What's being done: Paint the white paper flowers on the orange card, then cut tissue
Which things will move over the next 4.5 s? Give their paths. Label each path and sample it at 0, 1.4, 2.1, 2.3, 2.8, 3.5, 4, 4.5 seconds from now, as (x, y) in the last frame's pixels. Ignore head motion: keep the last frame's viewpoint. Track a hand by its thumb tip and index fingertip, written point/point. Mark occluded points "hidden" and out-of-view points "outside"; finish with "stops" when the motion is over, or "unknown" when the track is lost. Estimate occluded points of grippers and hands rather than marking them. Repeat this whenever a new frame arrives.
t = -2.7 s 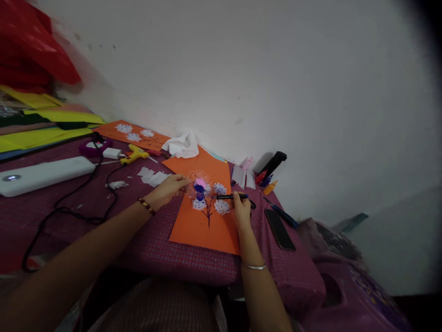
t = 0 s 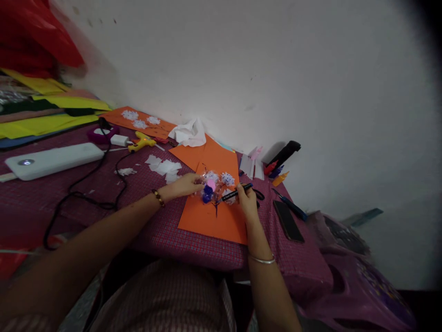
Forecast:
clear flower-shaped paint palette: (210, 186) (206, 194) (212, 193) (213, 192) (226, 198) (209, 162) (210, 162) (212, 163)
black-handled paintbrush: (236, 193) (237, 184) (233, 184) (234, 184) (243, 184) (242, 182) (241, 185) (239, 185)
left hand: (205, 190)/(204, 188) (208, 173)/(204, 179) (208, 175)/(204, 179) (208, 174)/(204, 178) (217, 190)/(210, 193) (203, 167)/(198, 171) (201, 168)/(197, 172) (204, 170)/(200, 174)
right hand: (238, 184)/(237, 189) (240, 183)/(238, 182) (232, 185)/(231, 183) (230, 186)/(232, 182) (239, 185)/(243, 181) (259, 182)/(243, 182) (258, 183)/(244, 183) (246, 185)/(238, 184)

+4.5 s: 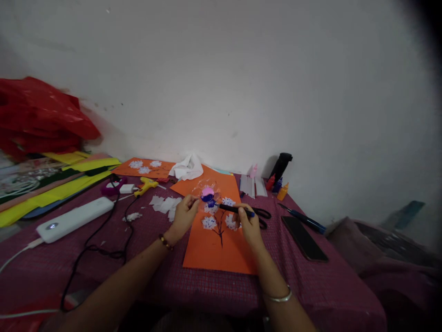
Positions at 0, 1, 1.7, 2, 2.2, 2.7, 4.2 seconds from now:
black-handled paintbrush: (235, 209) (235, 209) (239, 211) (235, 214) (236, 217) (236, 216) (234, 224)
right hand: (240, 208)/(235, 208) (244, 203)/(235, 207) (242, 204)/(241, 211) (237, 207)/(235, 213) (238, 207)/(236, 213) (238, 207)/(236, 214) (235, 208)/(237, 218)

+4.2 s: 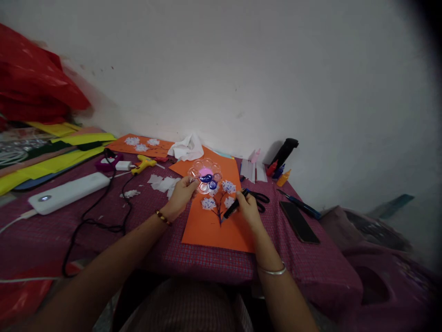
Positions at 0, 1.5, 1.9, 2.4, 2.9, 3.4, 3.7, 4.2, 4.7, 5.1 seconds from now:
clear flower-shaped paint palette: (205, 175) (207, 176) (207, 175) (207, 177) (213, 185) (215, 189) (214, 190) (215, 191) (217, 194) (218, 198)
black-handled paintbrush: (234, 206) (234, 207) (233, 208) (237, 210) (235, 212) (231, 217) (233, 214) (235, 211) stops
left hand: (201, 182)/(196, 186) (202, 182)/(197, 186) (201, 182)/(196, 186) (202, 183)/(197, 187) (208, 191)/(203, 197) (209, 194)/(206, 198) (209, 193)/(205, 198) (210, 194)/(205, 198) (211, 196)/(207, 201) (211, 200)/(208, 204)
right hand: (236, 190)/(237, 201) (233, 193)/(235, 203) (233, 194)/(235, 203) (239, 197)/(240, 204) (232, 200)/(235, 207) (232, 202)/(233, 210) (232, 201)/(234, 208) (235, 201)/(236, 207) stops

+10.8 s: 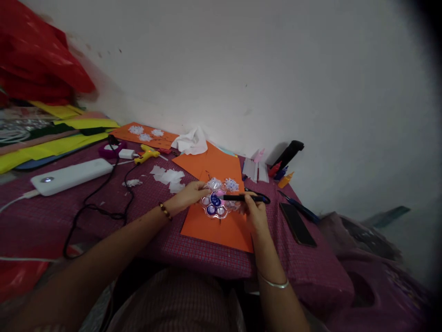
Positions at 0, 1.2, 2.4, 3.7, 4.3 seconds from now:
clear flower-shaped paint palette: (218, 197) (218, 199) (200, 168) (204, 171) (206, 172)
black-handled paintbrush: (242, 198) (237, 202) (236, 188) (238, 195) (236, 196)
left hand: (212, 192)/(207, 196) (213, 193)/(209, 197) (195, 173)/(193, 176) (200, 175)/(196, 178) (202, 176)/(197, 179)
right hand: (246, 195)/(242, 196) (238, 198)/(237, 202) (239, 182)/(238, 187) (237, 189)/(238, 193) (235, 190)/(236, 195)

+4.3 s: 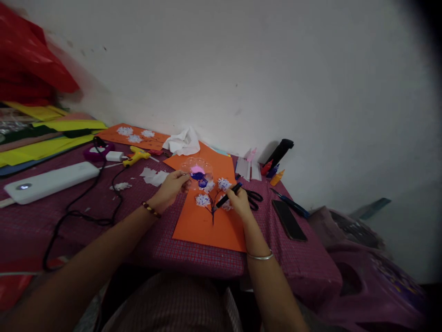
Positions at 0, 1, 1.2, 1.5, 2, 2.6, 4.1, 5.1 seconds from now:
clear flower-shaped paint palette: (198, 172) (198, 174) (199, 174) (199, 174) (200, 175) (200, 176) (186, 162) (195, 166)
black-handled paintbrush: (229, 196) (226, 199) (226, 198) (226, 197) (224, 198) (225, 197) (247, 194) (244, 182)
left hand: (193, 176)/(188, 180) (193, 178)/(190, 181) (193, 178)/(190, 181) (193, 178)/(190, 182) (194, 178)/(191, 182) (194, 179)/(191, 182) (180, 166)/(177, 166) (188, 168)/(186, 174)
right hand: (228, 190)/(228, 194) (222, 190)/(225, 196) (222, 190)/(225, 195) (222, 189)/(226, 194) (221, 189)/(224, 195) (223, 189)/(225, 194) (257, 192)/(253, 195) (250, 177)/(247, 178)

